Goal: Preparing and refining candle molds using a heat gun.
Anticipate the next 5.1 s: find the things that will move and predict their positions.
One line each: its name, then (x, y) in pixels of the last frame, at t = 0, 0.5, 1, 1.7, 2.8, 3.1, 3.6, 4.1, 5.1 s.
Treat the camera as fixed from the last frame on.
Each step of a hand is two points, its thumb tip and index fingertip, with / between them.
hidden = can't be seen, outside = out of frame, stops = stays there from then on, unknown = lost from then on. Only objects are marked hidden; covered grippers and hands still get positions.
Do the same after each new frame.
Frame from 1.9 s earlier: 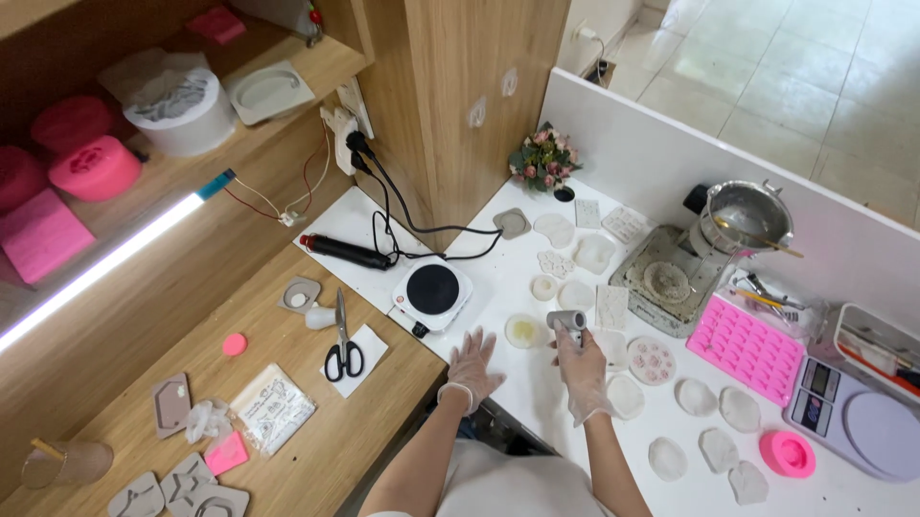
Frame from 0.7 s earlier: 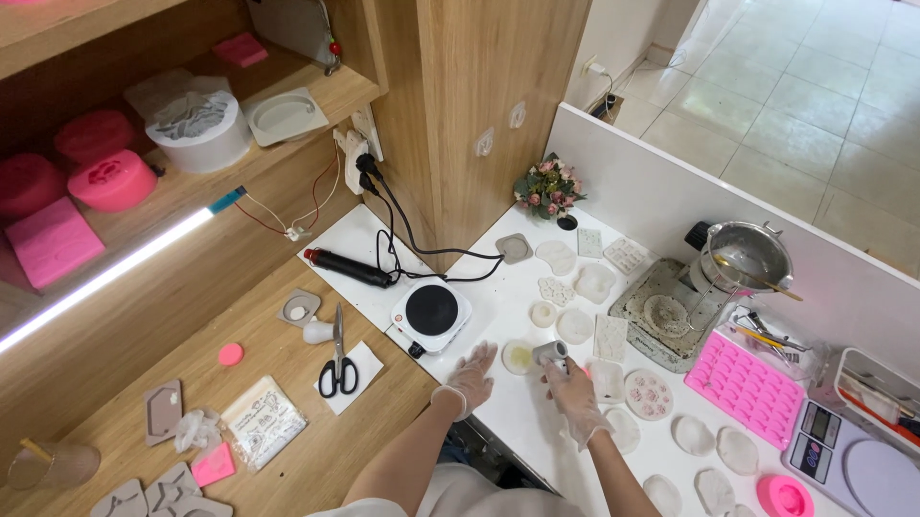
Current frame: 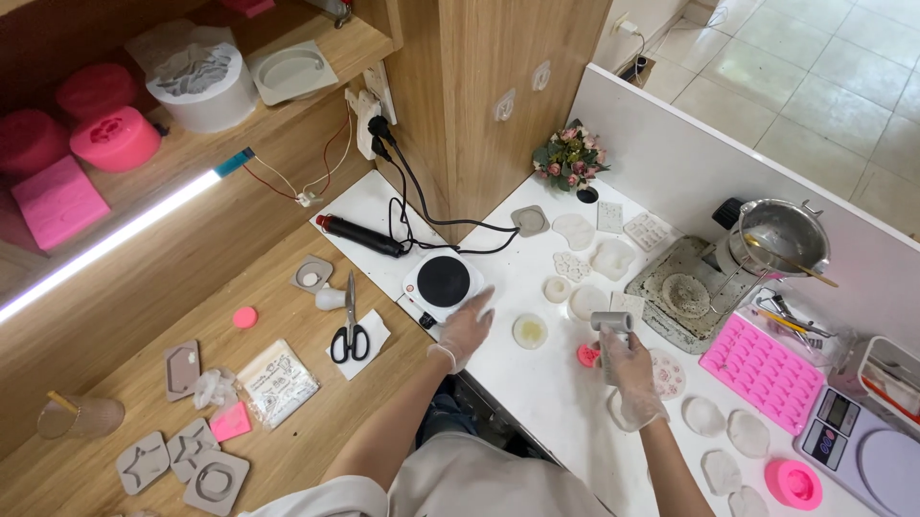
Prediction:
small grey handheld heat gun: (611, 329) (580, 329) (567, 334) (560, 336) (553, 334) (555, 333) (562, 335) (566, 339) (571, 336)
left hand: (493, 316)/(494, 289) (517, 347)/(507, 304) (525, 365)/(509, 317) (522, 369)/(506, 326) (521, 375)/(505, 329) (521, 375)/(504, 329) (525, 375)/(506, 331) (529, 382)/(509, 337) (528, 386)/(511, 338)
right hand: (604, 333)/(608, 334) (570, 335)/(575, 331) (558, 345)/(570, 340) (550, 349)/(561, 340) (544, 341)/(568, 340) (548, 341)/(566, 339) (553, 341)/(573, 340) (559, 348)/(560, 352) (562, 340)/(565, 345)

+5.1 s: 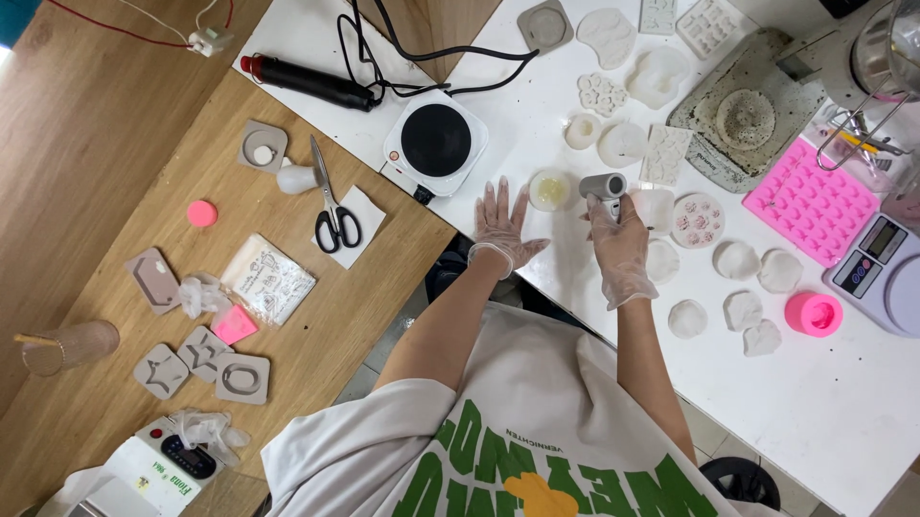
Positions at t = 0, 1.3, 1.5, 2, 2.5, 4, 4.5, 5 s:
small grey handheld heat gun: (604, 192) (603, 181) (603, 184) (602, 189) (603, 188) (556, 190) (568, 183) (561, 187)
left hand: (545, 242)/(522, 189) (695, 168)/(703, 172) (706, 178)/(729, 178) (646, 275)/(708, 285) (538, 216)/(507, 184) (528, 210)/(517, 149) (520, 210)/(514, 153) (521, 210)/(516, 154)
right hand: (593, 200)/(595, 203) (591, 200)/(599, 186) (591, 202)/(598, 190) (588, 202)/(598, 190) (587, 205)/(594, 200) (545, 204)/(558, 182) (553, 190)/(564, 176) (547, 195)/(559, 179)

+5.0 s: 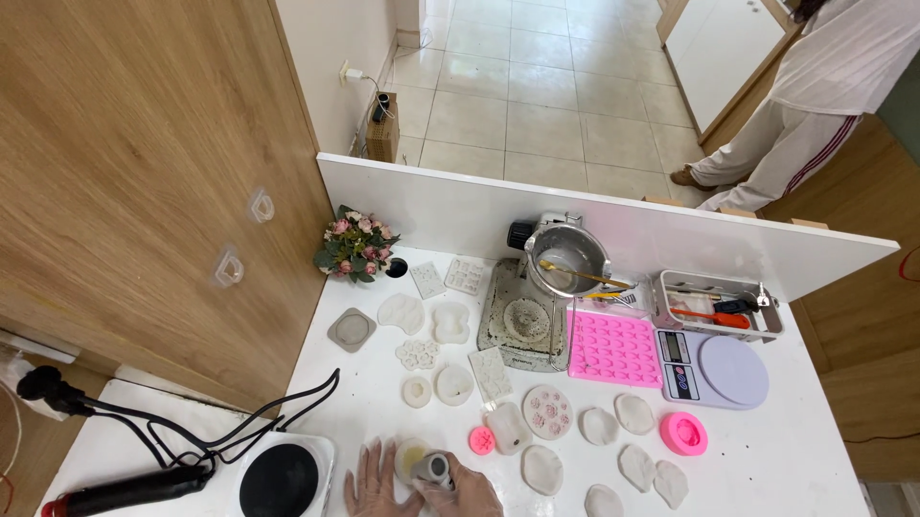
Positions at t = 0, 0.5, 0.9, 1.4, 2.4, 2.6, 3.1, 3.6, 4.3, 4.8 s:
small grey handheld heat gun: (434, 468) (426, 467) (415, 468) (415, 467) (415, 475) (419, 470) (430, 466) (459, 465) (467, 474) (482, 486)
left hand: (426, 492)/(391, 446) (420, 493)/(392, 442) (411, 485)/(389, 442) (419, 492)/(391, 442) (413, 498)/(394, 446) (424, 498)/(394, 447) (430, 497)/(394, 453) (453, 499)/(411, 454) stops
right hand: (423, 487)/(430, 460) (415, 487)/(426, 461) (408, 488)/(416, 458) (404, 485)/(420, 458) (402, 495)/(419, 466) (408, 488)/(429, 463) (415, 481)/(423, 452) (442, 487)/(454, 457) (448, 487)/(457, 454) (465, 497)/(471, 461)

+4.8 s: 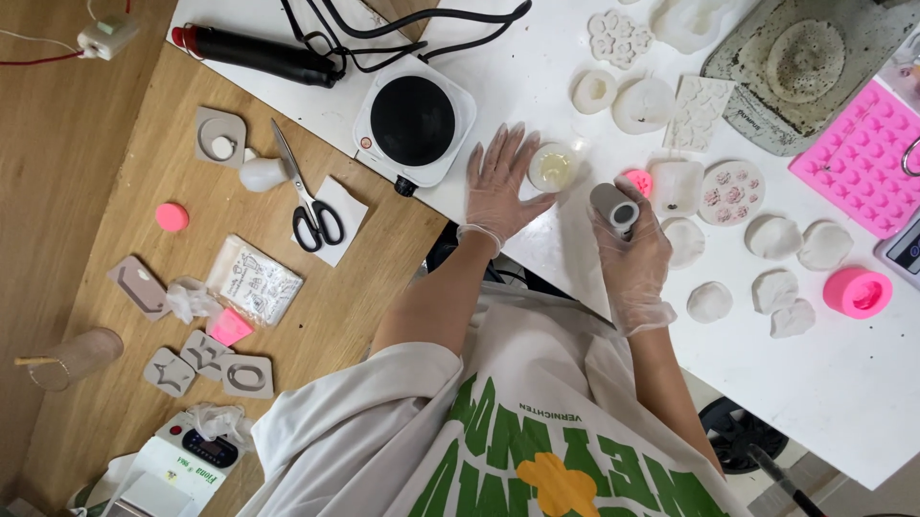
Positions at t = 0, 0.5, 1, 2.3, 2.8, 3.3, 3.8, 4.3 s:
small grey handheld heat gun: (614, 213) (534, 255) (506, 200) (515, 199) (523, 195) (534, 206) (548, 210) (586, 228)
left hand: (555, 197)/(535, 135) (557, 207)/(539, 145) (561, 205)/(536, 145) (562, 203)/(536, 147) (543, 178)/(537, 132) (553, 197)/(540, 146) (532, 209)/(538, 147) (553, 214)/(533, 151)
right hand: (588, 213)/(617, 183) (521, 273)/(550, 249) (505, 199)/(507, 198) (496, 211)/(527, 200) (501, 206)/(525, 203) (509, 216)/(530, 213) (533, 223)/(535, 223) (585, 226)/(556, 217)

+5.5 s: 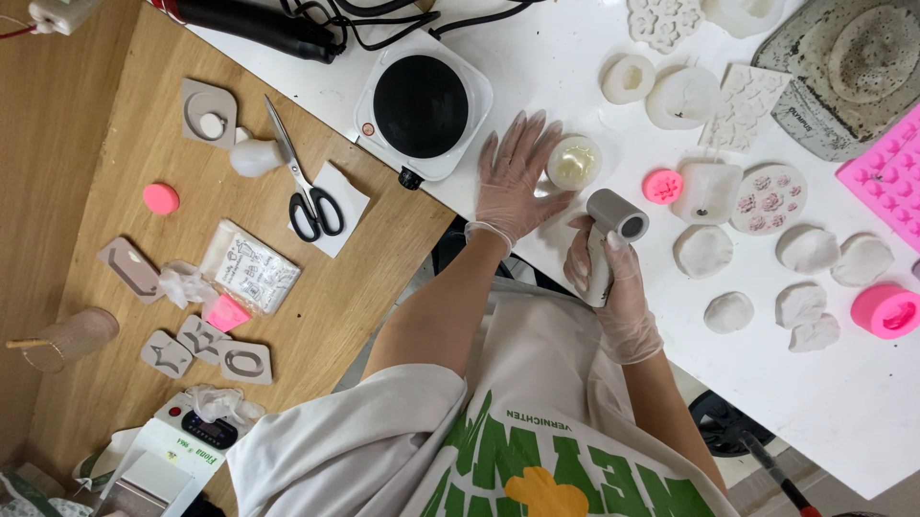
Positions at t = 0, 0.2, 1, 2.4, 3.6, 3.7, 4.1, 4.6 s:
small grey handheld heat gun: (609, 233) (608, 233) (610, 234) (613, 236) (594, 220) (592, 228) (607, 216) (602, 221)
right hand: (617, 236)/(574, 217) (615, 237)/(572, 218) (613, 238)/(573, 220) (616, 240)/(577, 222) (592, 217)/(552, 225) (587, 229)/(555, 219) (599, 216)/(572, 206) (592, 225)/(568, 216)

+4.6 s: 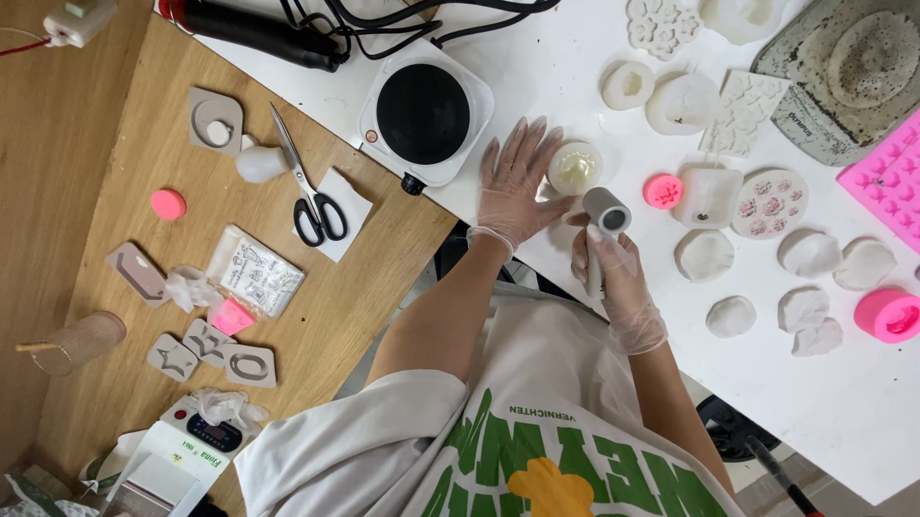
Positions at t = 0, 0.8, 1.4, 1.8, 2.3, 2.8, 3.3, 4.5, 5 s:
small grey handheld heat gun: (602, 225) (612, 223) (611, 221) (615, 217) (607, 218) (642, 221) (627, 207) (633, 164) hidden
left hand: (579, 199)/(560, 134) (580, 200)/(560, 133) (580, 201)/(560, 134) (578, 198)/(560, 134) (576, 204)/(560, 131) (583, 195)/(563, 126) (578, 190)/(562, 125) (575, 193)/(553, 124) (554, 181)/(528, 117)
right hand: (592, 229)/(568, 221) (612, 222)/(573, 208) (616, 221)/(575, 203) (620, 218)/(580, 198) (607, 218)/(569, 197) (681, 207)/(620, 195) (658, 195)/(626, 203) (653, 150)/(621, 155) unknown

